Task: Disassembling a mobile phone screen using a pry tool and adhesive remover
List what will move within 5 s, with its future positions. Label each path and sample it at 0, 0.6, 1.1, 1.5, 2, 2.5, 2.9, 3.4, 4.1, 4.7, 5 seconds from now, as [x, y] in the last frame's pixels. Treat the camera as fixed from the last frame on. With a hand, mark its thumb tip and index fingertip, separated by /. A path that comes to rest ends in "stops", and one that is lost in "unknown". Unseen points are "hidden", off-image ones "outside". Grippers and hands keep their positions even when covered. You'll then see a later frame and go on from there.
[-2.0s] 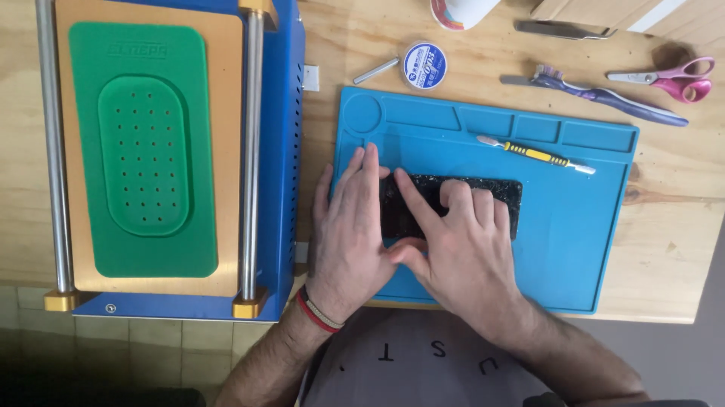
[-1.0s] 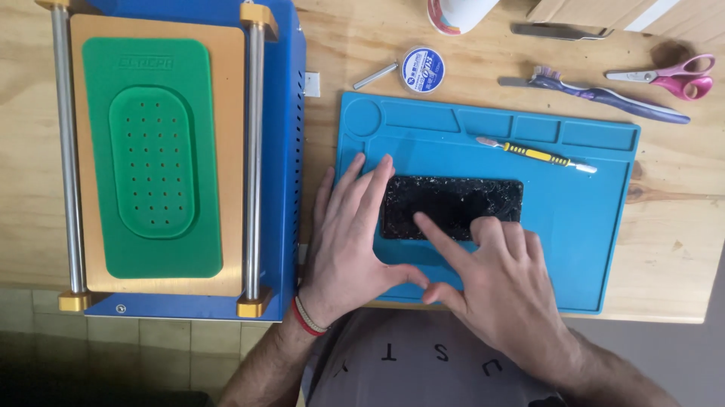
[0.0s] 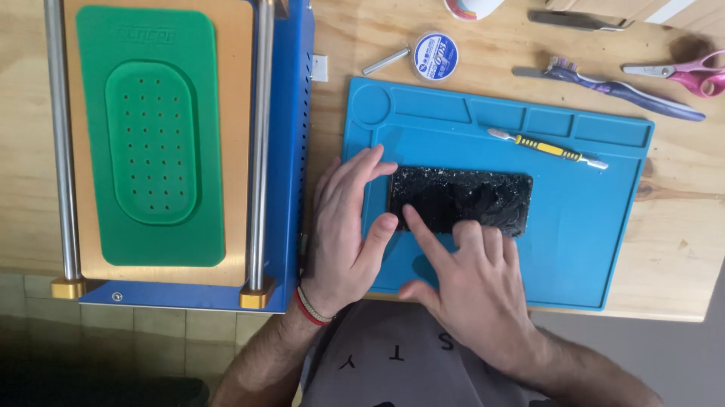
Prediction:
yellow and black pry tool: [548, 148] [548, 148] [548, 148] [548, 148] [548, 148] [548, 148] [536, 157] [635, 107] [624, 269] [559, 279] [559, 281]
left hand: [390, 218]/[381, 150] [392, 216]/[383, 147] [389, 220]/[367, 146] [518, 395]/[558, 337] [525, 385]/[541, 325] [518, 246]/[523, 204] [543, 234]/[529, 196] [549, 276]/[535, 198] [492, 251]/[510, 178] [507, 241]/[512, 175] [510, 240]/[513, 175]
right hand: [395, 296]/[411, 212] [409, 291]/[422, 210] [394, 229]/[412, 147] [591, 389]/[476, 359] [522, 335]/[500, 296] [602, 168]/[605, 148] [588, 153]/[569, 149] [602, 144]/[616, 131] [593, 248]/[573, 236] [542, 251]/[533, 242] [534, 248]/[534, 235]

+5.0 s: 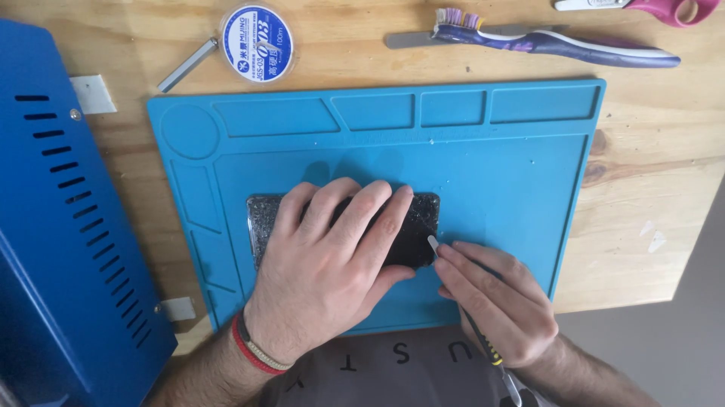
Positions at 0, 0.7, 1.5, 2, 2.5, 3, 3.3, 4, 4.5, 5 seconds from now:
yellow and black pry tool: [472, 318] [475, 318] [478, 315] [474, 304] [561, 247] [498, 322] [478, 322] [482, 311] [477, 310] [473, 304]
left hand: [416, 267]/[403, 194] [413, 266]/[403, 193] [413, 268]/[403, 194] [411, 269]/[401, 192] [399, 279]/[405, 197] [406, 274]/[399, 199] [419, 267]/[404, 197] stops
right hand: [440, 281]/[439, 264] [446, 280]/[439, 262] [448, 271]/[442, 257] [453, 258]/[443, 245] [482, 238]/[483, 229] [449, 276]/[459, 269] [444, 276]/[445, 263] [454, 260]/[448, 252] [451, 261]/[441, 254] [447, 259]/[439, 248]

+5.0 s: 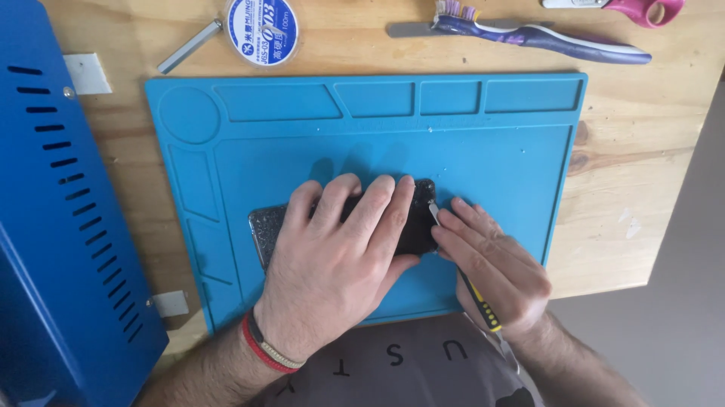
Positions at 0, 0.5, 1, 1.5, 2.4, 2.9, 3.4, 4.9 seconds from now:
yellow and black pry tool: [471, 287] [470, 280] [471, 282] [474, 292] [477, 307] [472, 296] stops
left hand: [413, 255]/[405, 181] [413, 256]/[405, 180] [414, 256]/[405, 182] [414, 258]/[404, 182] [402, 273]/[409, 195] stops
right hand: [445, 245]/[437, 234] [450, 234]/[436, 225] [446, 238]/[438, 226] [448, 246]/[437, 236] [456, 258]/[443, 252] [452, 253]/[438, 242] stops

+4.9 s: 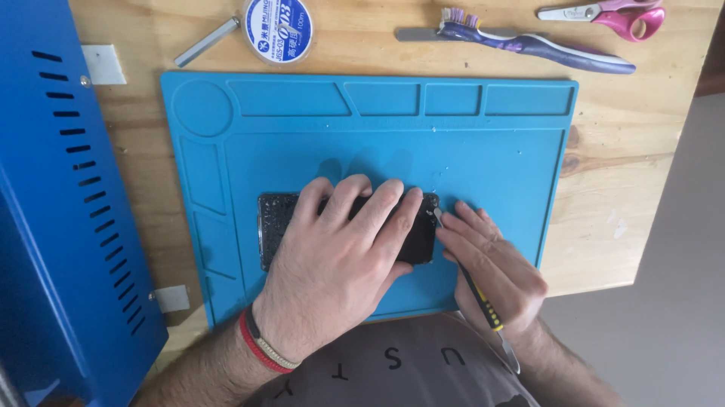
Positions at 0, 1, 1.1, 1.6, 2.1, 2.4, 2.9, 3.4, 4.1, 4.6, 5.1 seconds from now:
black phone with cracked screen: [348, 231] [349, 230] [347, 230] [348, 230] [349, 230] [348, 231] [348, 230] [347, 230] [346, 229] [346, 230] [337, 221]
yellow and black pry tool: [475, 288] [474, 280] [475, 281] [473, 275] [472, 283] [473, 279] [471, 282] [470, 280] [473, 270] [571, 194] [519, 158]
left hand: [408, 267]/[413, 192] [405, 268]/[411, 192] [406, 267]/[412, 192] [406, 266]/[412, 192] [407, 266]/[412, 191] [406, 267]/[410, 191] [407, 266]/[411, 193] [409, 268]/[410, 191] [405, 265]/[408, 192] [407, 264]/[403, 191] [397, 267]/[397, 187]
right hand: [454, 251]/[439, 236] [452, 241]/[437, 223] [452, 241]/[439, 225] [457, 230]/[441, 217] [460, 243]/[439, 228] [456, 238]/[440, 224] [458, 243]/[437, 228] [465, 238]/[437, 226] [453, 231]/[437, 214] [496, 190]/[513, 178] [444, 185]/[457, 183]

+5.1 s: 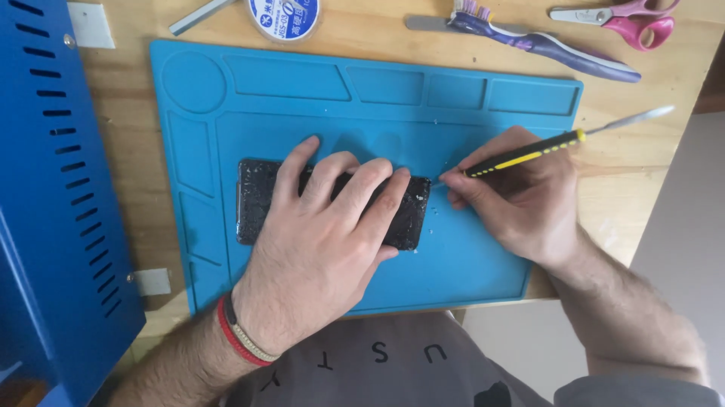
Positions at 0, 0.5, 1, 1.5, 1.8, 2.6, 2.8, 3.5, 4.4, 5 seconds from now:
yellow and black pry tool: [524, 154] [519, 152] [517, 154] [513, 161] [510, 162] [492, 194] [491, 197] [556, 150] [461, 285] [458, 279]
left hand: [392, 260]/[398, 175] [395, 258]/[398, 176] [393, 257]/[398, 176] [392, 257]/[398, 175] [393, 258]/[398, 175] [391, 257]/[398, 175] [391, 258]/[397, 175] [392, 256]/[403, 170] [401, 235]/[395, 163] [402, 232]/[396, 163]
right hand: [446, 177]/[459, 176] [442, 173]/[458, 176] [439, 175]/[454, 179] [437, 184]/[448, 188] [436, 187]/[449, 189] [429, 219]/[438, 211] [430, 216]/[438, 214] [485, 180]/[475, 168] [423, 240]/[429, 231] [428, 231]/[427, 218]

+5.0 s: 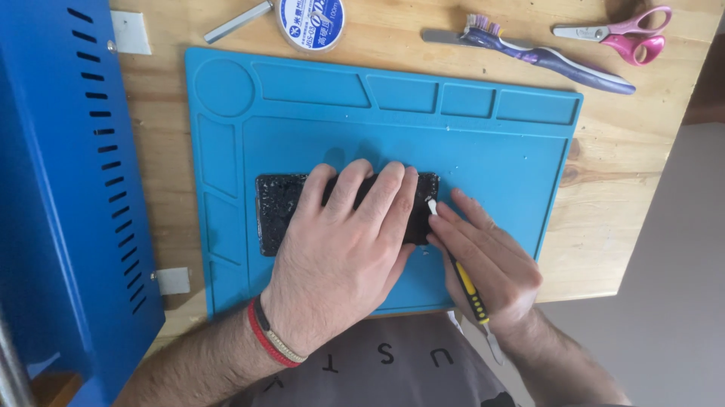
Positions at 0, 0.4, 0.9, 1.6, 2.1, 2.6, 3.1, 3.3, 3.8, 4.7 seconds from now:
yellow and black pry tool: [464, 280] [466, 276] [467, 272] [471, 272] [471, 273] [468, 273] [464, 271] [463, 262] [461, 261] [577, 242]
right hand: [435, 234]/[434, 222] [436, 229]/[436, 218] [436, 223]/[436, 212] [436, 223]/[435, 213] [435, 220]/[434, 212] [434, 223]/[431, 212] [435, 225]/[432, 210] [434, 212]/[431, 200] [436, 211]/[431, 198] [509, 216]/[505, 195]

